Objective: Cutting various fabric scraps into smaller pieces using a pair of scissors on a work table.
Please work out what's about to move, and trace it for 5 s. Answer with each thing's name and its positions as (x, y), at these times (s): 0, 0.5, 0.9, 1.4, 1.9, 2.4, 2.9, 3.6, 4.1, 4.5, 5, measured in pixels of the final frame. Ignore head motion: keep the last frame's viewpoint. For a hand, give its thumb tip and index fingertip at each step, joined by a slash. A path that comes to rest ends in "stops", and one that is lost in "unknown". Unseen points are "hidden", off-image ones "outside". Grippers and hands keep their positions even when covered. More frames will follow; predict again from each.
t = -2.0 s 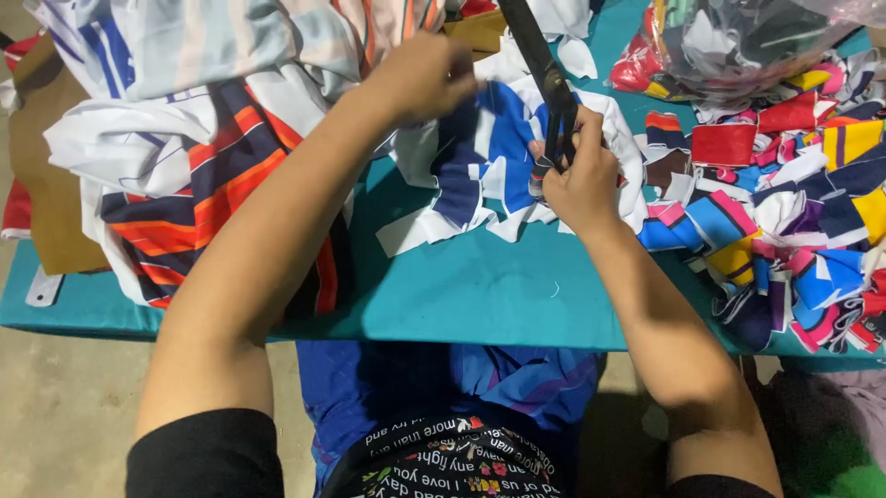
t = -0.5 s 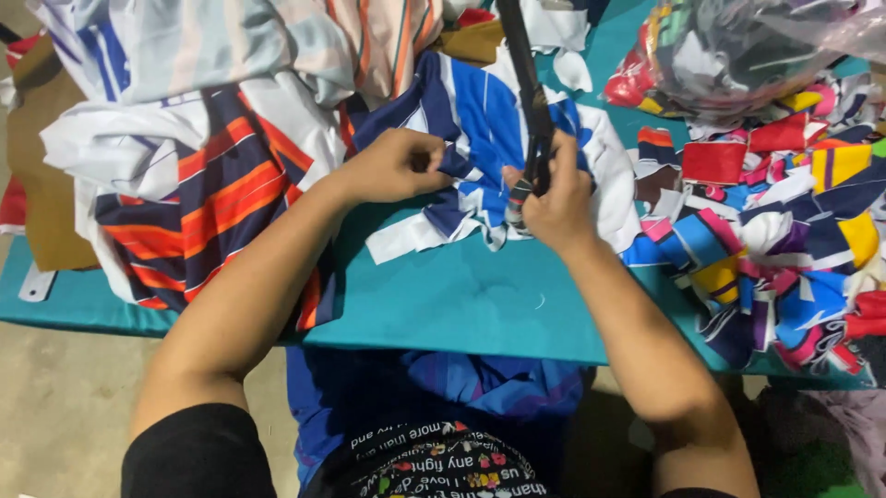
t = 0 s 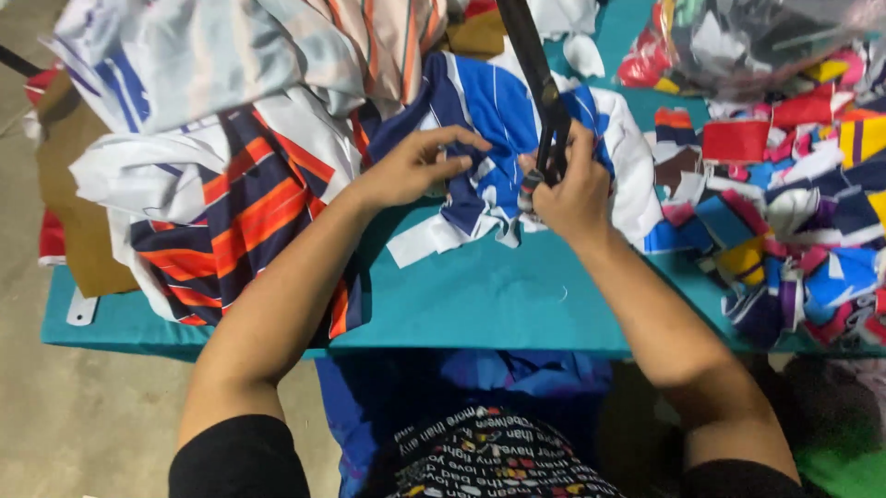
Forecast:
large black scissors: (547, 94) (551, 94) (573, 112) (502, 150) (544, 108) (561, 102) (518, 118) (588, 84) (585, 87) (542, 171) (520, 226)
blue, navy and white striped fabric: (507, 138) (510, 148) (514, 148) (534, 135) (519, 138) (507, 137) (506, 144) (524, 130) (506, 132) (513, 131) (517, 129)
left hand: (470, 160)/(493, 141) (466, 203)/(502, 184) (481, 180)/(514, 187) (463, 154)/(480, 131) (486, 184)/(510, 188) (443, 111)/(437, 74) (453, 141)/(480, 141) (471, 157)/(501, 152) (445, 106)/(452, 84) (442, 103)/(445, 73) (443, 112)/(443, 67)
right hand: (523, 156)/(557, 128) (532, 160)/(565, 130) (528, 169)/(566, 151) (493, 196)/(515, 165) (521, 168)/(550, 139) (522, 178)/(555, 144) (518, 176)/(542, 146) (574, 163)/(589, 127) (543, 175)/(583, 141) (572, 237)/(530, 197) (592, 315)/(523, 256)

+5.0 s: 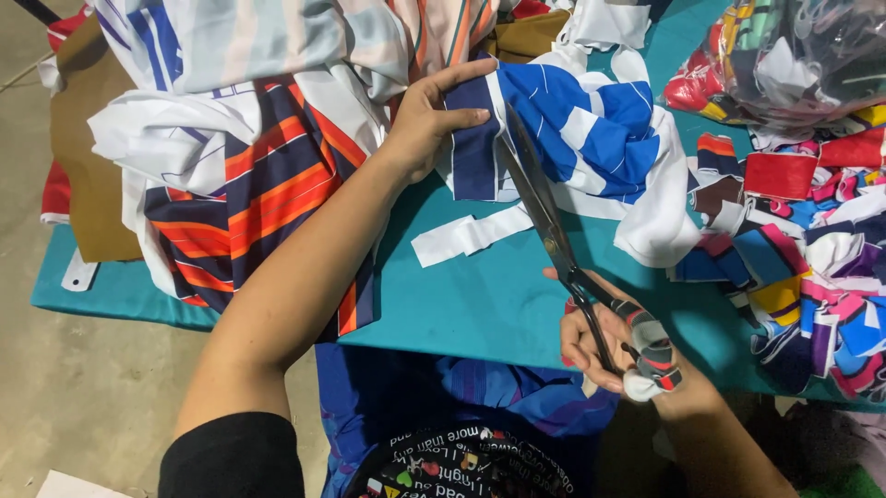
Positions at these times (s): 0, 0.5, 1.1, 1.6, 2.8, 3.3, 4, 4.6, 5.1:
large black scissors: (554, 242) (529, 227) (522, 221) (522, 223) (517, 227) (516, 225) stops
left hand: (486, 114)/(491, 68) (492, 135)/(491, 64) (497, 145)/(489, 58) (498, 158)/(496, 63) (505, 145)/(508, 70) (509, 152)/(503, 66) (506, 142)/(496, 61) (508, 156)/(500, 63) (497, 123)/(493, 63)
right hand: (623, 344)/(553, 274) (546, 276)/(516, 243) (528, 266)/(500, 248) (515, 267)/(504, 252) (505, 277)/(497, 260) (501, 271)/(494, 256) (505, 275)/(493, 259) (500, 273)/(494, 255) (497, 277)/(492, 257)

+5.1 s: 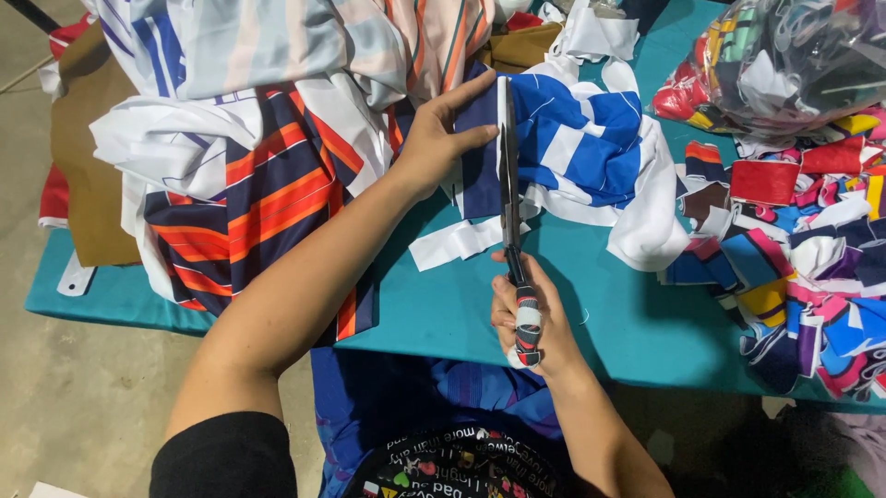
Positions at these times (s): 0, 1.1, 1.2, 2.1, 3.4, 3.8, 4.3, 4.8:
large black scissors: (509, 228) (516, 224) (520, 228) (551, 119) (648, 109) (682, 117) (659, 105) (756, 106)
blue, navy and white striped fabric: (551, 147) (554, 147) (552, 146) (536, 149) (545, 162) (563, 159) (542, 181) (570, 174)
left hand: (496, 131)/(492, 73) (498, 128)/(495, 80) (476, 102)/(487, 87) (470, 149)/(488, 129) unknown
right hand: (496, 281)/(491, 261) (496, 272)/(493, 247) (509, 291)/(503, 256) (546, 204)/(569, 146) (588, 162)/(647, 115) (621, 164)/(670, 114) (612, 148)/(663, 113) (678, 139)/(762, 123)

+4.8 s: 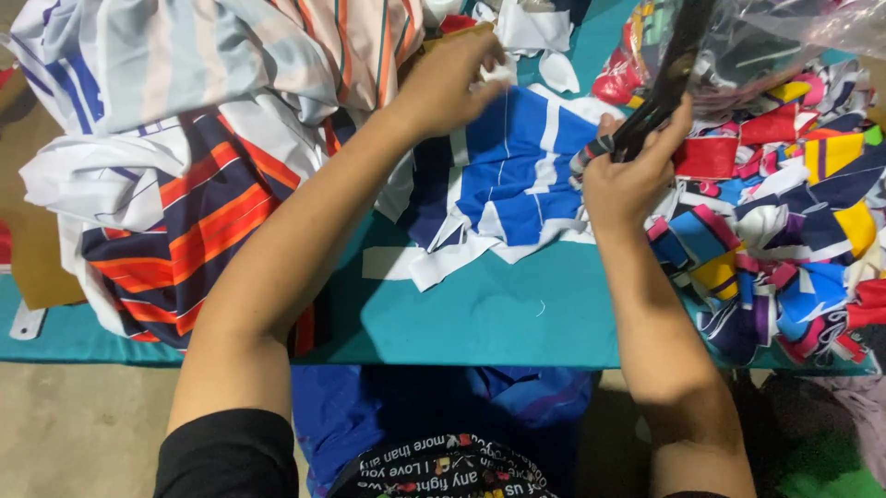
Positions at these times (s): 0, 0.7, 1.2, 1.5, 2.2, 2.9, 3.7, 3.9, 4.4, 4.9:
large black scissors: (671, 80) (558, 90) (581, 86) (572, 83) (565, 86) (568, 81) (502, 114) (530, 104) (510, 122) (527, 112)
blue, navy and white striped fabric: (509, 166) (491, 161) (499, 164) (500, 164) (499, 169) (498, 166) (491, 162) stops
left hand: (507, 89)/(500, 70) (447, 55)/(441, 75) (451, 117)/(409, 129) (433, 121)/(413, 126) (427, 125)/(413, 143) (445, 168)/(476, 168) (442, 178)/(460, 166) (437, 165)/(456, 153) (435, 166)/(460, 154) (427, 146)/(450, 136)
right hand: (607, 120)/(677, 96) (524, 155)/(568, 107) (557, 162)/(588, 103) (542, 154)/(579, 109) (530, 152)/(572, 107) (533, 145)/(578, 99) (492, 179)/(518, 130) (502, 176)/(531, 122) (497, 181)/(521, 129) (504, 177)/(527, 126)

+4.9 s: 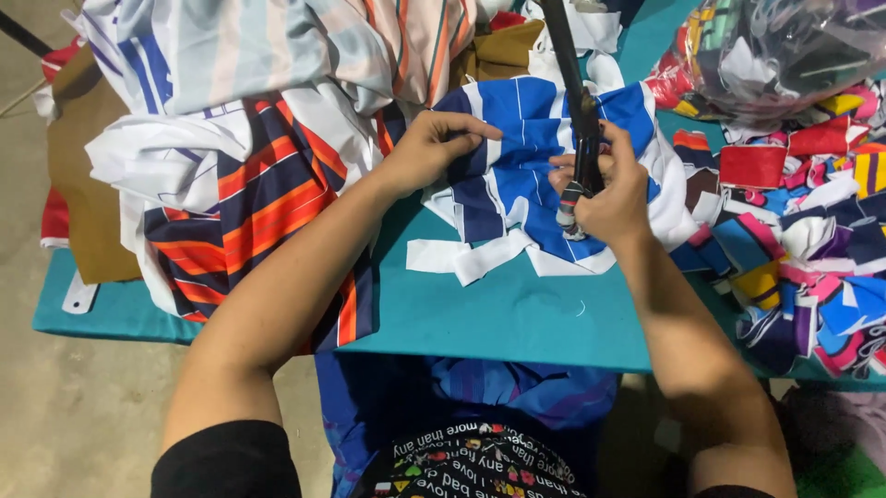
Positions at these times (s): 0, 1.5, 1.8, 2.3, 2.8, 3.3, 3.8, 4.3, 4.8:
large black scissors: (583, 108) (513, 205) (491, 196) (487, 193) (493, 183) (493, 191) stops
left hand: (479, 137)/(504, 128) (478, 134)/(484, 68) (469, 128)/(468, 59) stops
right hand: (553, 172)/(583, 122) (547, 235)/(486, 272) (569, 264)/(485, 229) (537, 268)/(479, 207) (530, 256)/(486, 222) (507, 266)/(480, 229) (508, 265)/(473, 218) (497, 264)/(479, 231) (489, 267)/(479, 231)

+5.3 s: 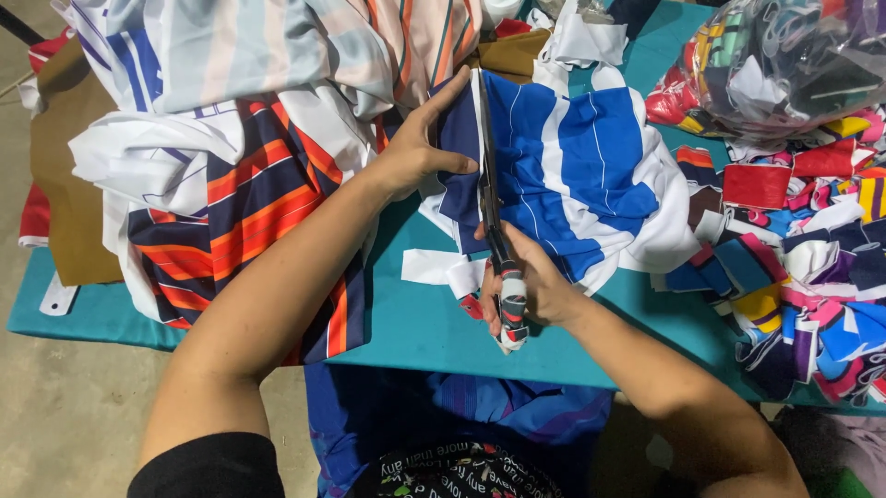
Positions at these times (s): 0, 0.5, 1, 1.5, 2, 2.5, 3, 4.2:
left hand: (475, 168)/(469, 71) (471, 120)/(470, 70) (468, 151)/(467, 67) (468, 129)/(465, 71) (476, 154)/(468, 68) (480, 161)/(470, 68) (480, 166)/(472, 70) (477, 155)/(471, 69)

